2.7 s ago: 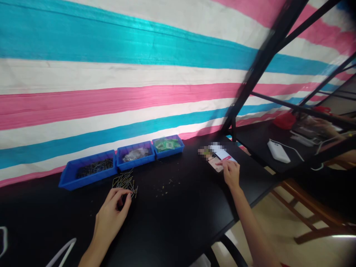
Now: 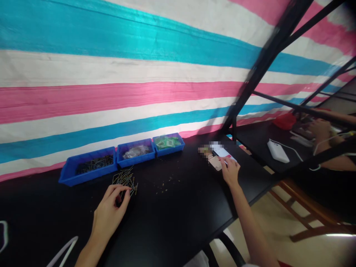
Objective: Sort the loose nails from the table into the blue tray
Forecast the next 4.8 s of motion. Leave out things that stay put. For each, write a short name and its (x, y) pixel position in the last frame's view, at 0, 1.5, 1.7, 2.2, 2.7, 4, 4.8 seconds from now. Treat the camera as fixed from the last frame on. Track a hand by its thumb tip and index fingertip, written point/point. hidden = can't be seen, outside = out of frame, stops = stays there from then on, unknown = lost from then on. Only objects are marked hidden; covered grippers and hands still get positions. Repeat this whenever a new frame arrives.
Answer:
left hand: (130, 193)/(129, 190) (127, 191)/(125, 190) (126, 191)/(125, 190) (126, 191)/(126, 189) (125, 191)/(123, 191) (126, 191)/(121, 196) (125, 191)/(120, 196)

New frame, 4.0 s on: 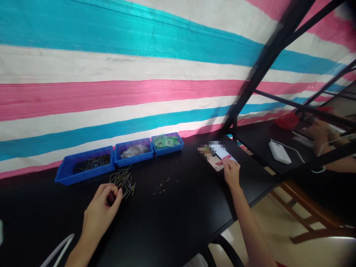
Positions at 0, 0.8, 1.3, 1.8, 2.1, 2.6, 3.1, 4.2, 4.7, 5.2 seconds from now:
left hand: (123, 191)/(118, 196) (122, 191)/(116, 196) (122, 190)/(117, 195) (123, 191)/(119, 191) (121, 190)/(120, 190) stops

